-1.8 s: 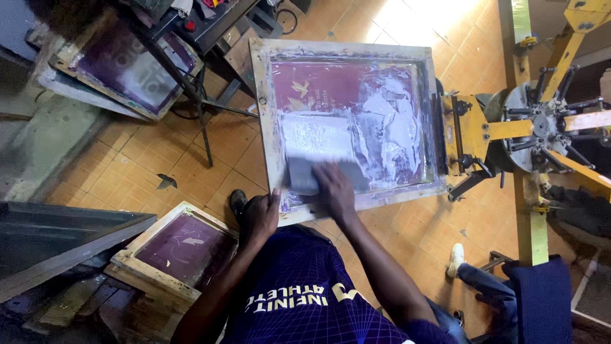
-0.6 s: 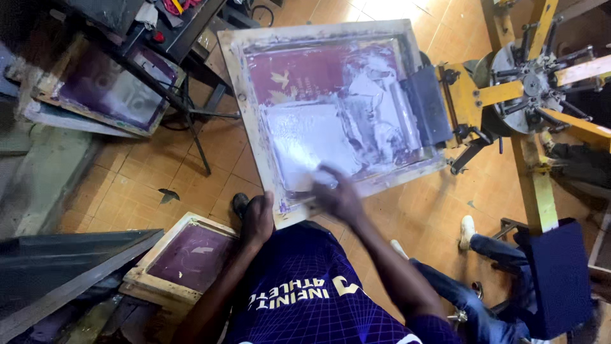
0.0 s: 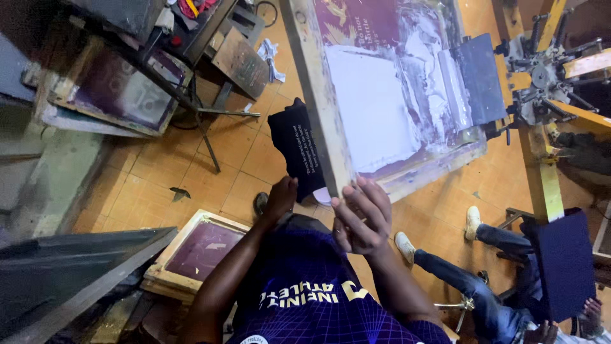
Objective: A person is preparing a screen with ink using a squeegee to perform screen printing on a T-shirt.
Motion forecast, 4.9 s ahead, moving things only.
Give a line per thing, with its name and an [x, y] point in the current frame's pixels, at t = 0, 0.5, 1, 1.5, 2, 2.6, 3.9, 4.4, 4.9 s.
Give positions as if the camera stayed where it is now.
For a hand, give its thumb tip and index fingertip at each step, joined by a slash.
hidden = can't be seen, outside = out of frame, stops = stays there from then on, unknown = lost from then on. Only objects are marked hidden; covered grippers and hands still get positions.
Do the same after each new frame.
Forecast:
wooden printing screen with white ink: [387, 86] [383, 89] [380, 90] [391, 93] [386, 89] [388, 88] [350, 117] [342, 119] [343, 121]
dark flat squeegee: [479, 81] [479, 81] [479, 81] [479, 81] [479, 81] [479, 81] [479, 81] [479, 81] [444, 108]
dark navy T-shirt: [298, 148] [296, 139] [287, 132] [274, 77] hidden hidden hidden hidden hidden
dark navy T-shirt: [565, 266] [565, 266] [565, 266] [565, 266] [565, 266] [424, 223] hidden hidden hidden
left hand: [297, 178]/[295, 187] [299, 176]/[299, 197] [293, 165]/[297, 181] [286, 138]/[287, 139] [294, 161]/[295, 163] [309, 190]/[308, 194] [271, 178]/[283, 176] [277, 176]/[276, 183] [276, 176]/[277, 182]
right hand: [335, 215]/[330, 203] [330, 219]/[331, 210] [332, 218]/[327, 215] [337, 220]/[332, 220] [329, 216]/[326, 215] [332, 217]/[329, 215] [294, 226]/[292, 219] [386, 120]/[384, 116] [405, 111]/[400, 114]

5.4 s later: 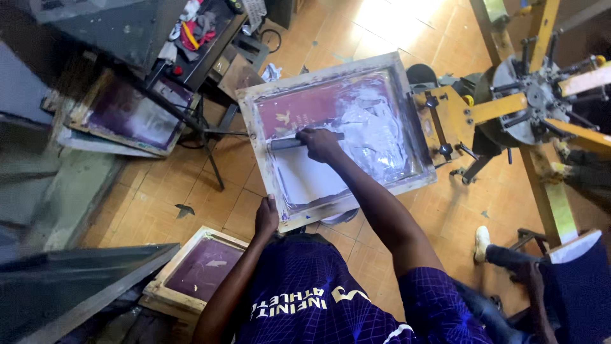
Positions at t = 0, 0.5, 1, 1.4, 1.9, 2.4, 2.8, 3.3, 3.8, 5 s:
dark flat squeegee: [305, 140] [280, 171] [269, 142] [277, 201] [257, 150] [258, 178] [252, 152] [268, 194] [278, 156] [338, 185]
left hand: [271, 193]/[273, 202] [269, 192]/[272, 205] [275, 195]/[276, 208] [274, 194]/[277, 206] [277, 199]/[278, 212] [274, 198]/[278, 211] [274, 201]/[278, 214] [276, 199]/[279, 209] [281, 203]/[284, 217] [278, 201]/[280, 217]
right hand: [312, 147]/[299, 135] [312, 190]/[307, 190] [307, 144]/[301, 142] [326, 197]/[316, 191] [306, 150]/[298, 147] [321, 173]/[312, 166] [306, 153]/[296, 150] [325, 183]/[316, 172] [314, 133]/[301, 123] [362, 185]/[349, 173]

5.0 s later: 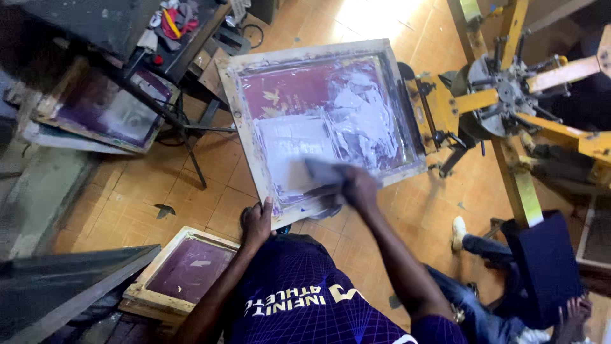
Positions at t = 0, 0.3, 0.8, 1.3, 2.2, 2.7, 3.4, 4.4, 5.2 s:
wooden printing screen with white ink: [320, 129] [315, 131] [322, 127] [355, 108] [359, 101] [365, 101] [366, 115] [336, 139] [319, 144]
dark flat squeegee: [336, 174] [399, 123] [446, 108] [446, 108] [446, 108] [446, 108] [446, 108] [446, 108] [402, 129]
dark navy T-shirt: hidden hidden hidden [268, 149] [264, 102] [256, 37] hidden hidden hidden
dark navy T-shirt: [549, 268] [549, 268] [549, 268] [549, 268] [549, 268] [549, 268] [398, 246] hidden hidden
left hand: [267, 197]/[269, 214] [270, 198]/[270, 216] [268, 197]/[274, 216] [280, 195]/[285, 204] [262, 151]/[267, 151] [293, 209]/[293, 210] [307, 237]/[305, 231] [263, 161]/[264, 158] [262, 196]/[262, 201]
right hand: [349, 180]/[337, 168] [394, 132]/[396, 119] [316, 177]/[322, 162] [298, 240]/[298, 226] [314, 238]/[317, 230] [327, 239]/[328, 229] [337, 255]/[336, 245] [285, 254]/[282, 251] [392, 122]/[410, 119]

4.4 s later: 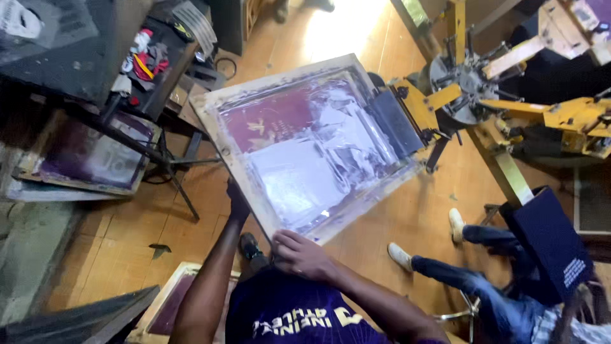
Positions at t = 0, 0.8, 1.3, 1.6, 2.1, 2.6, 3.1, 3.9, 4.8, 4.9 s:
wooden printing screen with white ink: [310, 148] [300, 158] [303, 156] [303, 157] [303, 156] [306, 155] [302, 156] stops
dark flat squeegee: [396, 124] [376, 134] [305, 168] [272, 162] [250, 163] [273, 209] [276, 192] [258, 169] [273, 196] [281, 210]
left hand: [248, 182]/[248, 179] [251, 217]/[253, 222] [248, 214]/[254, 223] [247, 214]/[254, 223] [248, 216]/[255, 224] [254, 218]/[254, 218] [247, 214]/[255, 225] stops
right hand: [279, 268]/[275, 265] [366, 127]/[382, 122] [310, 170]/[313, 162] [287, 165]/[287, 156] [264, 155]/[254, 157] [285, 199]/[280, 201] [290, 190]/[278, 179] [273, 169]/[263, 167] [288, 197]/[280, 195] [296, 211]/[287, 208]

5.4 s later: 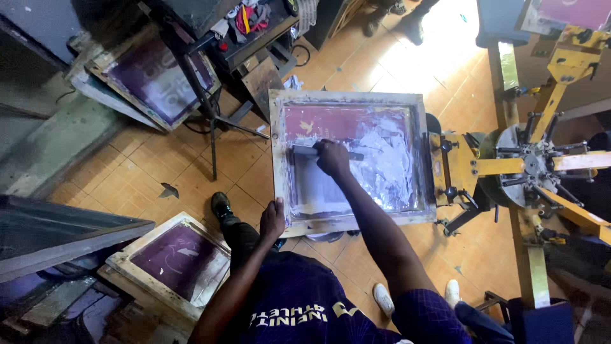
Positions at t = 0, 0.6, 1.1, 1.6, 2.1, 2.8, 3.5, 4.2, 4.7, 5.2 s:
wooden printing screen with white ink: [352, 162] [354, 157] [350, 155] [350, 161] [348, 155] [360, 155] [355, 158] [386, 137] [403, 125] [392, 130]
dark flat squeegee: [327, 154] [337, 164] [326, 191] [331, 160] [326, 213] [338, 156] [428, 163] [505, 151] stops
dark navy T-shirt: hidden hidden hidden hidden hidden hidden hidden [297, 165] [308, 171] [302, 157]
left hand: [280, 196]/[280, 209] [281, 197]/[281, 210] [278, 199]/[279, 212] [281, 203]/[281, 216] [279, 200]/[279, 213] [291, 203]/[290, 216] [291, 203]/[289, 216] [289, 189]/[297, 209] [299, 209]/[299, 229] [296, 196]/[298, 214]
right hand: [322, 161]/[315, 151] [334, 173]/[324, 163] [320, 201]/[314, 194] [327, 163]/[319, 154] [321, 216]/[313, 209] [334, 159]/[323, 151] [426, 172]/[430, 160] [298, 243]/[301, 226] [327, 226]/[329, 220] [320, 237]/[318, 229]

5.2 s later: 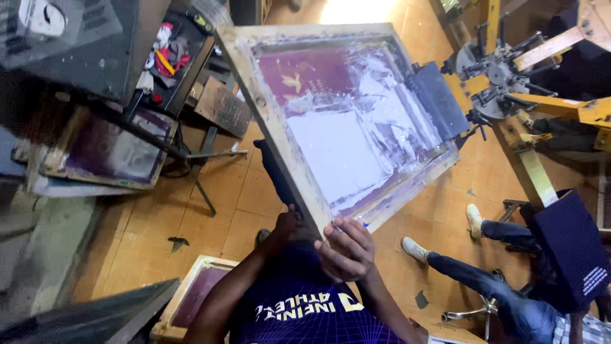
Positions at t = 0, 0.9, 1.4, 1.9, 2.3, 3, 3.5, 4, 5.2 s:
wooden printing screen with white ink: [344, 124] [354, 128] [353, 128] [360, 137] [347, 149] [324, 148] stops
dark flat squeegee: [439, 101] [439, 101] [439, 101] [439, 101] [439, 101] [439, 101] [379, 143] [309, 176] [299, 212]
dark navy T-shirt: outside outside outside [598, 233] [586, 245] [577, 240] stops
dark navy T-shirt: [277, 174] [320, 7] hidden hidden hidden hidden hidden hidden hidden
dark navy T-shirt: [570, 250] [570, 250] [570, 250] [315, 232] [288, 208] hidden hidden hidden hidden
left hand: [292, 203]/[300, 218] [290, 205]/[294, 207] [302, 217]/[305, 220] [292, 203]/[291, 202] [274, 172]/[271, 170] [277, 214]/[281, 222] [272, 212]/[277, 217] [274, 212]/[282, 220] [275, 215]/[281, 223]
right hand: [320, 252]/[315, 246] [323, 248]/[320, 247] [336, 255]/[333, 254] [354, 267]/[349, 270] [328, 274]/[326, 272] [337, 177]/[330, 171] [372, 138]/[372, 137] [309, 169]/[304, 160] [319, 195]/[309, 196]

